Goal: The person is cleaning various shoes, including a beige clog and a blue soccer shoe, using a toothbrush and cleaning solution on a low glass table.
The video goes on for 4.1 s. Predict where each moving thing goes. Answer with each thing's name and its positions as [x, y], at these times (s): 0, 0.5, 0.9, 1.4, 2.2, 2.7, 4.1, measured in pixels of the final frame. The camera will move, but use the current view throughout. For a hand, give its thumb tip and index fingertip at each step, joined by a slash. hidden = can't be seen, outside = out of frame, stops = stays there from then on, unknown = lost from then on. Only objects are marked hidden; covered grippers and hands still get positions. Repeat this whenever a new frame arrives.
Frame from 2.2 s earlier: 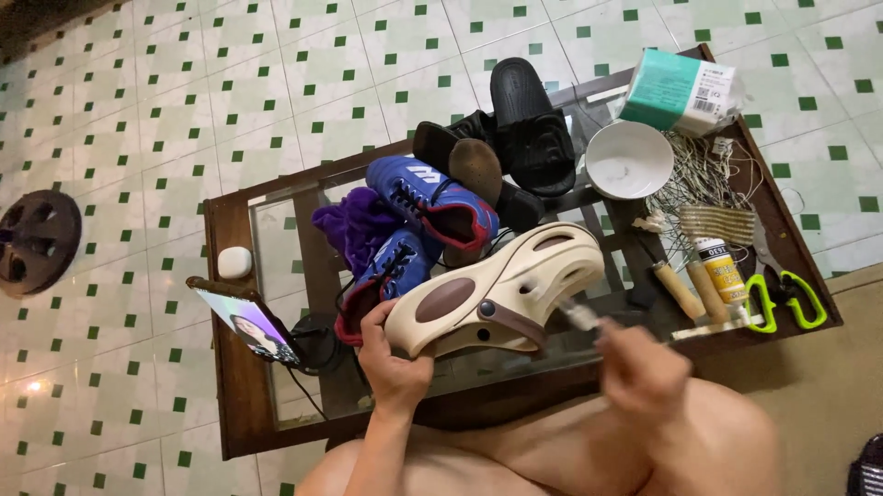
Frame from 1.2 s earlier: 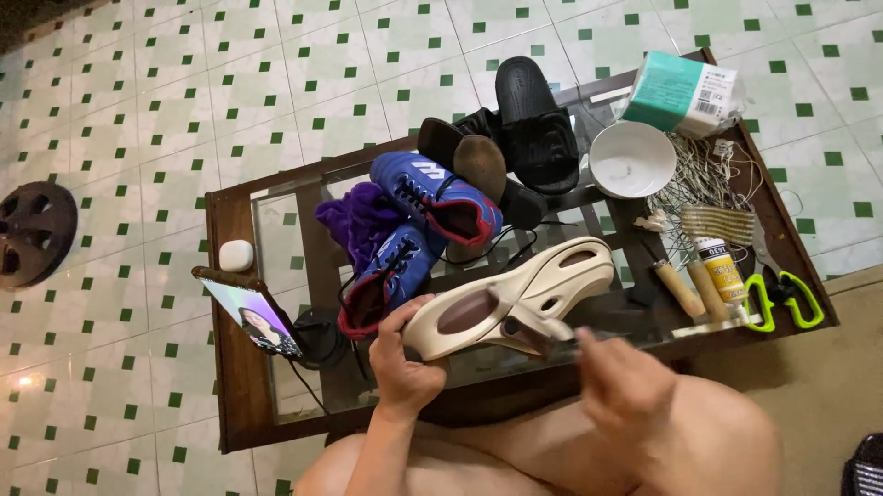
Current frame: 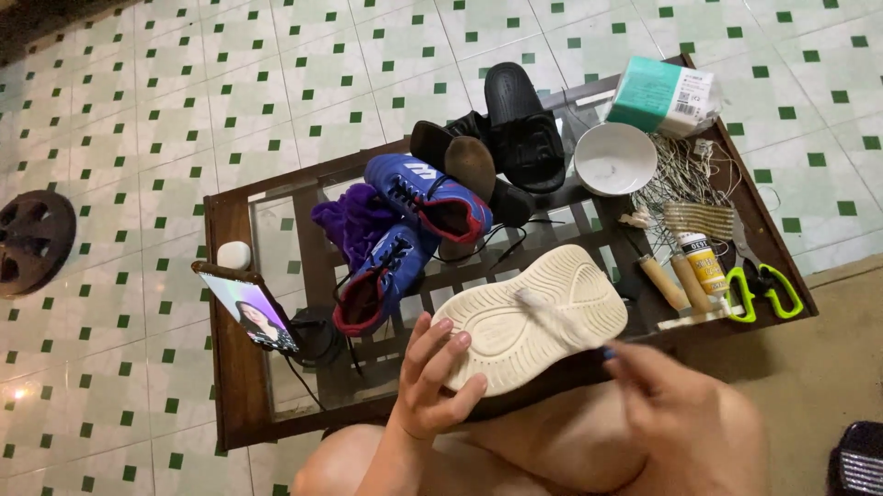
beige clog with brown strap: [527, 320] [515, 305] [506, 298] [499, 299] [490, 296] stops
white and blue toothbrush: [579, 335] [621, 282] [611, 276] [608, 272] stops
left hand: [477, 368]/[479, 381] [479, 351]/[453, 353] [450, 331]/[430, 322] [428, 324]/[415, 314] [416, 346]/[404, 307] [417, 345]/[405, 306] [419, 340]/[405, 305]
right hand: [619, 371]/[616, 346] [640, 309]/[641, 302] [630, 303]/[628, 301] [626, 300]/[625, 295] stops

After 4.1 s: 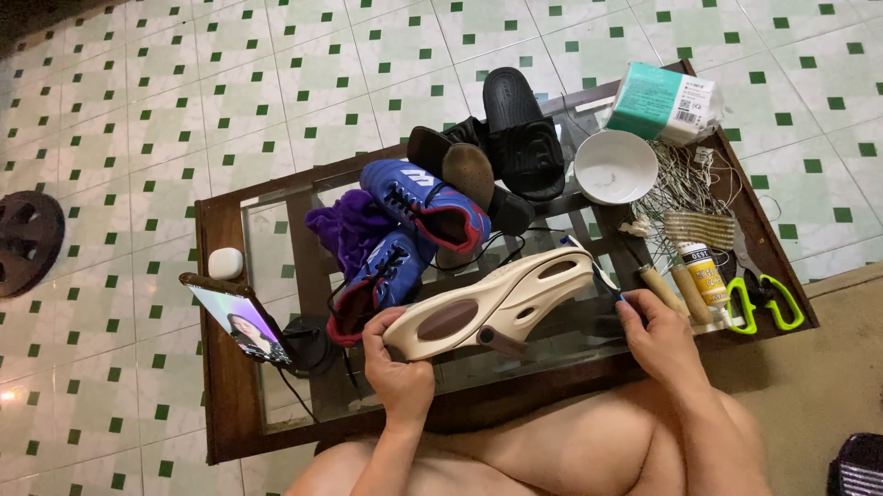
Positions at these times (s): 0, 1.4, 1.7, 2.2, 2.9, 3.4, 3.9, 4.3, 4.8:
beige clog with brown strap: [488, 306] [491, 290] [493, 294] [495, 293] [504, 318] [512, 311] [508, 304] [519, 311] [295, 188]
white and blue toothbrush: [606, 278] [616, 291] [612, 285] [629, 277] [571, 369] [614, 346] [622, 317] [659, 303] [634, 288]
left hand: [415, 351]/[401, 316] [419, 347]/[401, 313] [420, 355]/[402, 315] [421, 358]/[405, 316] [434, 347]/[423, 333] [433, 340]/[442, 343] [434, 344]/[451, 360] [425, 355]/[433, 376] [359, 232]/[361, 223]
right hand: [622, 307]/[620, 302] [631, 326]/[636, 309] [630, 320]/[633, 301] [649, 308]/[649, 297] [593, 406]/[597, 389] [623, 389]/[627, 369] [634, 359]/[640, 337] [662, 341]/[666, 330] [641, 328]/[640, 321]

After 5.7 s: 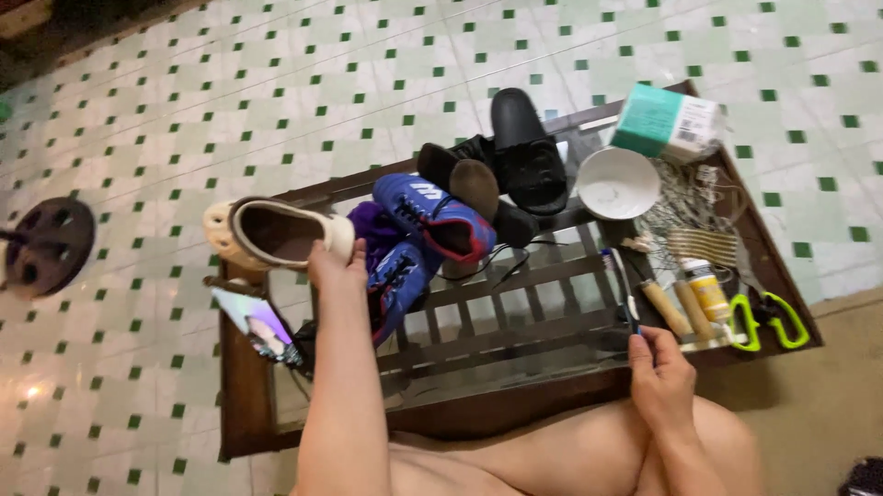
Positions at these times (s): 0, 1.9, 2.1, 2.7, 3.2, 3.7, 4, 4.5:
white and blue toothbrush: [629, 303] [650, 219] [652, 212] [634, 203] [641, 212] [637, 225] [639, 229] [645, 227]
blue soccer shoe with red lining: [396, 287] [396, 287] [396, 287] [394, 288] [397, 301] [474, 351] [491, 346] [492, 346]
right hand: [637, 341]/[639, 333] [662, 249]/[669, 236] [665, 242]/[671, 230] [650, 231]/[650, 223] [659, 243]/[662, 238] [655, 259]/[657, 250] [655, 265]/[657, 256] [658, 261]/[661, 250]

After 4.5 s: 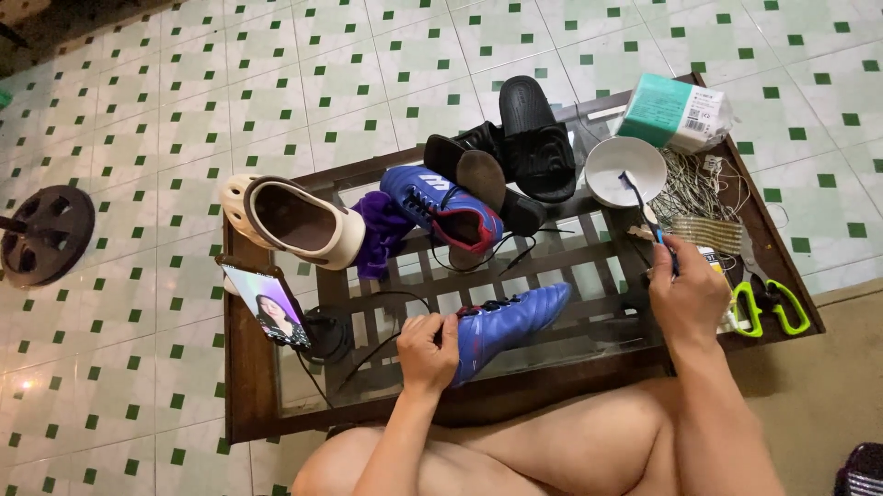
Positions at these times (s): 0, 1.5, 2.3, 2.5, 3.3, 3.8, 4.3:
left hand: [450, 317]/[441, 344] [453, 315]/[446, 337] [440, 310]/[441, 313] [458, 311]/[442, 321] [472, 326]/[464, 324] [474, 330]/[456, 355] [472, 326]/[456, 354]
right hand: [663, 249]/[665, 238] [660, 258]/[659, 250] [665, 260]/[656, 257] [667, 260]/[655, 257] [652, 264]/[640, 257] [655, 261]/[641, 268] [655, 259]/[644, 265]

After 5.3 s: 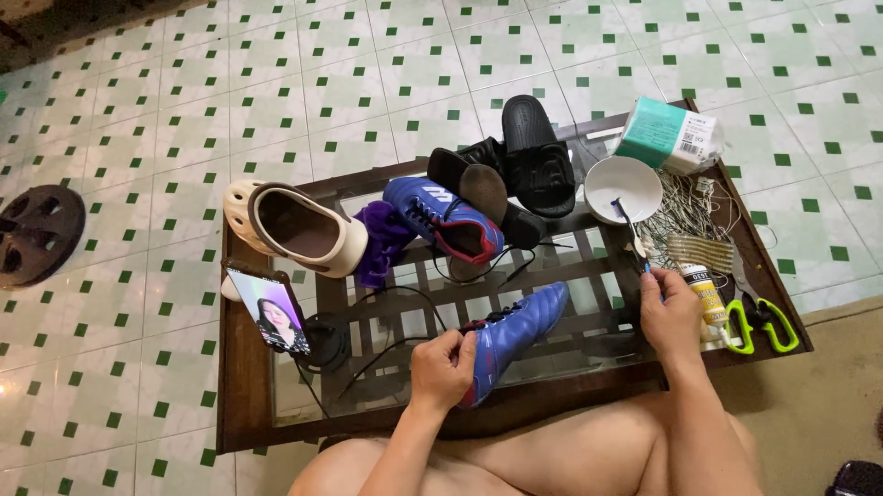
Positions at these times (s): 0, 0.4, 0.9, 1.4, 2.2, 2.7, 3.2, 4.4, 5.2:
white and blue toothbrush: [639, 245] [639, 246] [644, 245] [585, 349] [592, 351] [548, 399] [598, 364] [579, 324] [546, 353]
blue soccer shoe with red lining: [506, 338] [507, 337] [506, 338] [507, 338] [514, 338] [519, 339] [520, 338] [492, 331] [487, 329]
left hand: [472, 337]/[454, 365] [472, 336]/[455, 364] [467, 334]/[452, 363] [469, 336]/[457, 363] [479, 344]/[465, 367] [485, 350]/[469, 375] [486, 351]/[471, 373] [455, 323]/[443, 356] [447, 321]/[447, 351]
right hand: [648, 277]/[648, 273] [650, 278]/[648, 273] [652, 278]/[649, 276] [604, 391]/[607, 369] [607, 397]/[609, 384] [594, 418]/[606, 406] [609, 414]/[611, 394] [607, 357]/[605, 350] [593, 344]/[575, 343]

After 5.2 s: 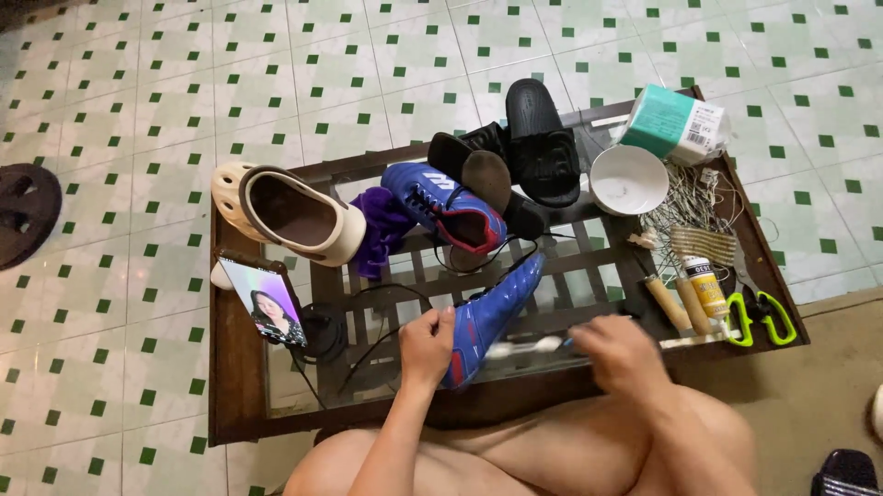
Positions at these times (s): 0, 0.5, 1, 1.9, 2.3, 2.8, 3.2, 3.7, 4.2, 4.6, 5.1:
white and blue toothbrush: [548, 343] [546, 328] [596, 291] [590, 305] [577, 320] [594, 302] [577, 314] [580, 306] [570, 309] [554, 319] [580, 301]
blue soccer shoe with red lining: [487, 318] [488, 319] [494, 321] [504, 315] [510, 318] [505, 321] [506, 323] [502, 323] [501, 306] [508, 304] [508, 303]
left hand: [446, 310]/[446, 340] [447, 312]/[444, 341] [454, 315]/[450, 344] [483, 336]/[467, 359] [481, 340]/[471, 353] [454, 349]/[457, 287] [451, 338]/[449, 328] [445, 349]/[441, 333] [454, 343]/[437, 313] [470, 346]/[447, 311] [469, 345]/[446, 310]
right hand: [595, 334]/[577, 333] [594, 328]/[577, 327] [628, 322]/[615, 312] [621, 334]/[618, 321] [610, 345]/[609, 331] [617, 334]/[616, 323] [607, 339]/[607, 329] [603, 337]/[601, 325] [598, 339]/[592, 326] [582, 349]/[578, 336] [597, 336]/[595, 328]

